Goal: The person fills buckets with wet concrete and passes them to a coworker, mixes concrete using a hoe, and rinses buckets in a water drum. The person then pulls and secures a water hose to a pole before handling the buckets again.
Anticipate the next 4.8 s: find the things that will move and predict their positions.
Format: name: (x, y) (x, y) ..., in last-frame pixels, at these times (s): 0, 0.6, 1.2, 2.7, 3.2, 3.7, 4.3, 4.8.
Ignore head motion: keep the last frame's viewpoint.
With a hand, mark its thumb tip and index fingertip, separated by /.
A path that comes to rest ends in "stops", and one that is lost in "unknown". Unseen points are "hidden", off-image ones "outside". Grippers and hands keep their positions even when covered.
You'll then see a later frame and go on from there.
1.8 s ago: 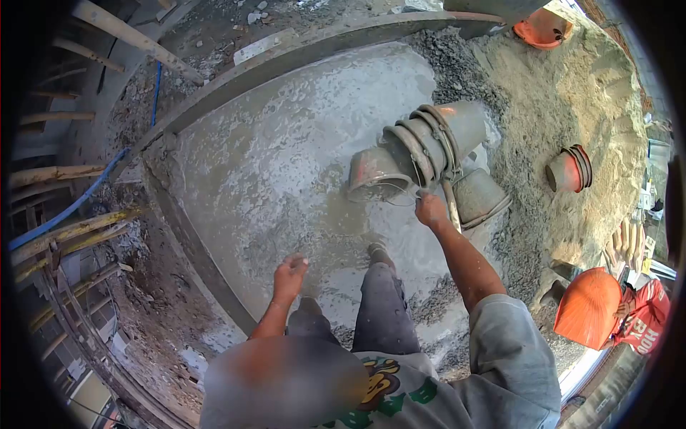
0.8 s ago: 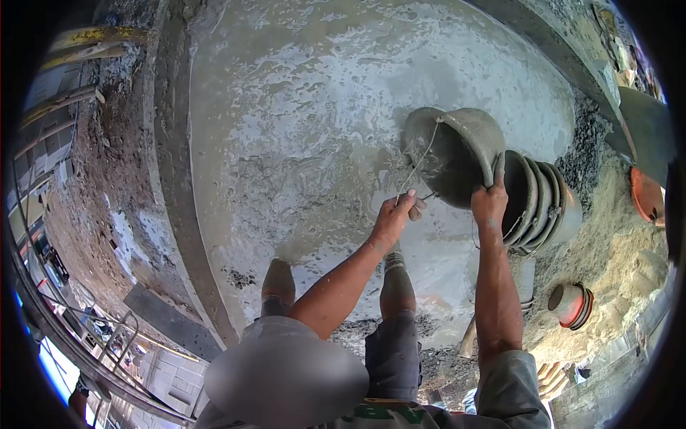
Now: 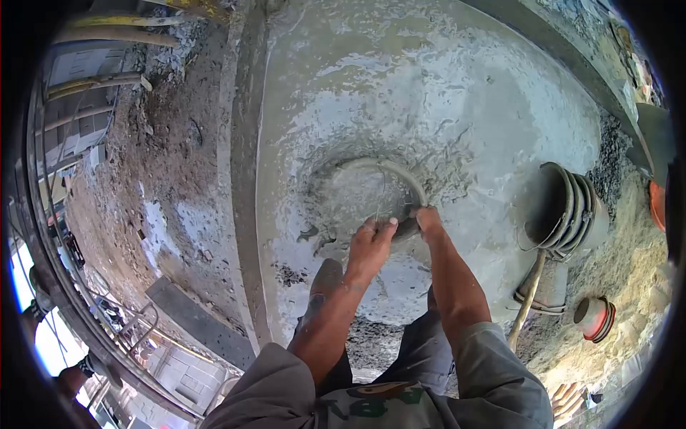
cement-coated bucket with reddish patch: (373, 199) (99, 394) hidden hidden hidden hidden hidden hidden
gray bucket with wire handle: (547, 207) (547, 207) (547, 207) (516, 193) (484, 179) (407, 91) (342, 209) (297, 313)
right hand: (410, 211)/(410, 208) (581, 263)/(586, 223) (539, 363)/(534, 362) (525, 227)/(534, 225) (535, 199)/(532, 187) (423, 113)/(417, 80) (395, 204)/(396, 196) (379, 277)/(388, 244)

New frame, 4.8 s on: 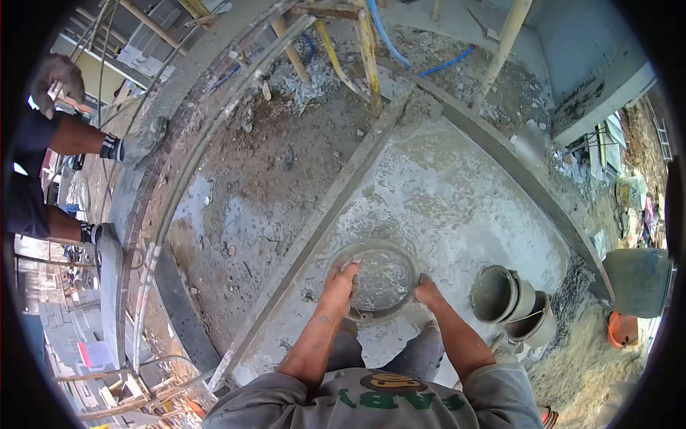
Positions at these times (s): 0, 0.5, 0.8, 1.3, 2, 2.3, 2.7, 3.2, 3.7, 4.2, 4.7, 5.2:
gray bucket with wire handle: (374, 280) (124, 366) hidden hidden hidden hidden hidden hidden hidden hidden hidden hidden
gray bucket with wire handle: (495, 294) (495, 294) (495, 294) (495, 294) (496, 303) (492, 296) (451, 247) (419, 226) (372, 266) (382, 268) (336, 281) (154, 178)
right hand: (413, 285)/(421, 273) (516, 351)/(524, 341) outside (499, 336)/(502, 333) (514, 316)/(521, 305) (502, 304)/(508, 299) (477, 252)/(482, 246) (418, 246)/(424, 224) (396, 263)/(401, 256) (455, 321)/(459, 314) (479, 346)/(481, 339) (488, 389)/(485, 387)

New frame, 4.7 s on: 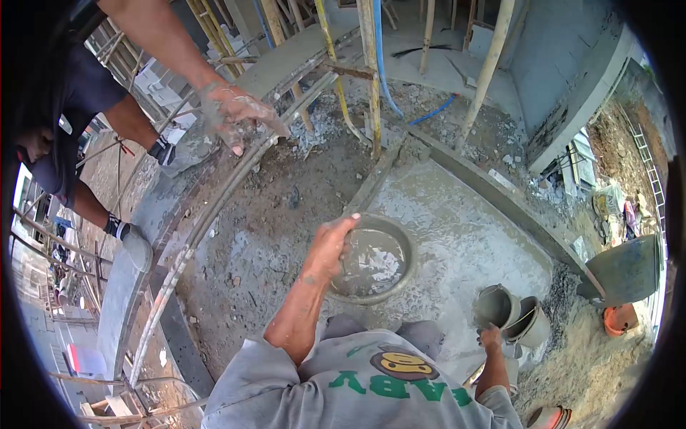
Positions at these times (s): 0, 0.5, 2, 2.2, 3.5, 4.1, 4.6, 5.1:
gray bucket with wire handle: (370, 258) (244, 166) hidden hidden hidden hidden hidden hidden
gray bucket with orange-streaked rim: (497, 308) (497, 308) (440, 296) (410, 298) (377, 270) hidden hidden hidden
bucket with yellow handle: (526, 321) (526, 321) (526, 321) (526, 321) (526, 321) (526, 321) (526, 324) (504, 321)
left hand: (353, 217)/(349, 231) (127, 91)/(143, 85) (406, 310)/(401, 315) (379, 307)/(377, 313) (364, 230)/(357, 244) (105, 116)/(108, 106) (472, 325)/(469, 310) (497, 306)/(489, 313)
right hand: (481, 332)/(481, 328) (497, 375)/(493, 375) (435, 309)/(446, 291) (408, 312)/(420, 297) (477, 351)/(480, 346) (480, 386)/(478, 387) (513, 339)/(516, 340) (506, 327)/(507, 330)

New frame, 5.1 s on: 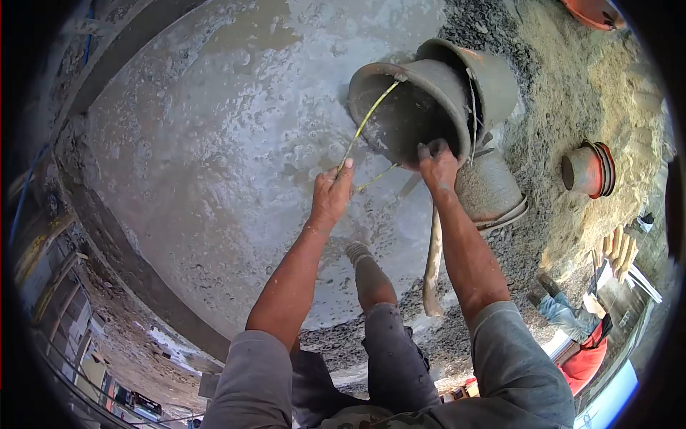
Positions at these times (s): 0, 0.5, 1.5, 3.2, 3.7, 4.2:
bucket with yellow handle: (409, 114) (353, 128) (237, 262) hidden hidden hidden
left hand: (348, 161)/(347, 187) (257, 214)/(270, 227) (219, 341)/(227, 352) unknown
right hand: (420, 151)/(428, 151) (322, 199)/(353, 159) (235, 312)/(224, 290) unknown

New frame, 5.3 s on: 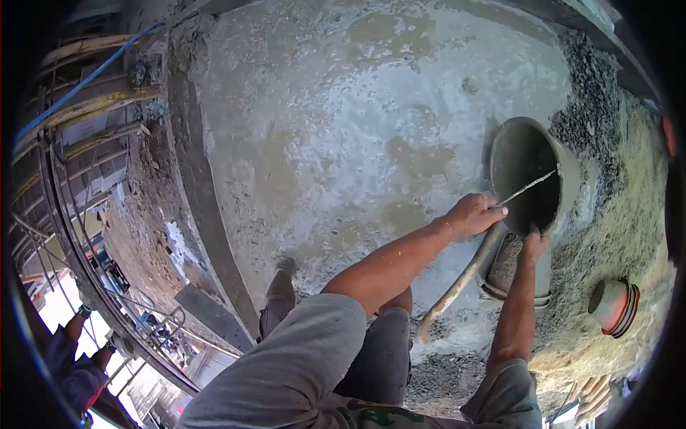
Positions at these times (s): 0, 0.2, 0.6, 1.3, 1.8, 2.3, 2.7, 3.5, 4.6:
gray bucket with twisted wire handle: (534, 178) (461, 166) (279, 117) (275, 235) (274, 269) (254, 266) (197, 320) (78, 371) hidden
gray cement-coated bucket: (512, 268) (512, 268) (512, 268) (512, 268) (512, 268) (512, 268) (512, 268) (512, 268) (518, 250)
left hand: (502, 214)/(490, 215) (412, 214)/(407, 217) (241, 198)/(257, 208) (274, 301)/(278, 310) (250, 288)/(256, 286) (214, 313)/(223, 308) (226, 352)/(231, 351) (223, 347)/(227, 349) (429, 317)/(416, 309)
right hand: (533, 225)/(539, 223) (480, 215)/(495, 198) (280, 165)/(280, 131) (276, 270)/(259, 251) (281, 277)/(286, 260) (235, 296)/(245, 289) (145, 342)/(148, 333) unknown

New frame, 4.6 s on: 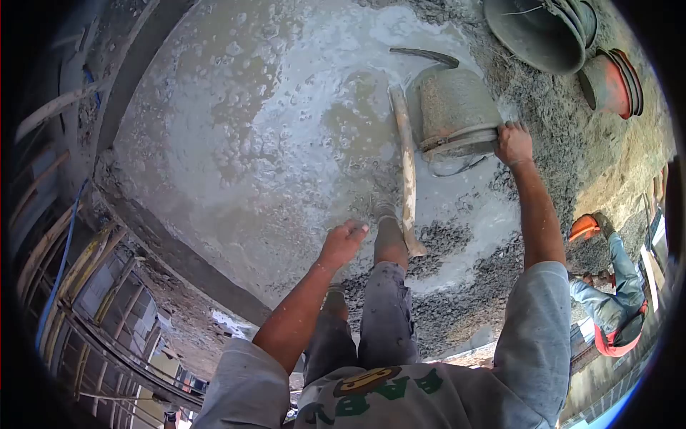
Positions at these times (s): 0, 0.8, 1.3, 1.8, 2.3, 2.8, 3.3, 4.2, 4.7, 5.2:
gray bucket with yellow-green handle: (461, 139) (303, 236) (260, 183) (277, 188) (291, 261) (269, 304) (231, 418) hidden hidden hidden
gray cement-coated bucket: (456, 105) (469, 173) (465, 142) (465, 142) (465, 142) (465, 142) (465, 142) (465, 142) (467, 144) (451, 154)
left hand: (367, 228)/(357, 230) (282, 265)/(293, 247) (270, 212)/(279, 207) (289, 232)/(301, 240) (298, 299)/(305, 307) (265, 329)/(275, 327) (212, 415)/(219, 412) outside (332, 276)/(328, 266) (338, 200)/(309, 189)
right hand: (501, 138)/(502, 131) (356, 236)/(356, 230) (262, 167)/(262, 162) (312, 190)/(293, 160) (324, 272)/(313, 256) (282, 283)/(281, 265) (291, 344)/(288, 328) (450, 334)/(452, 324) (503, 170)/(518, 159) (483, 178)/(495, 163)

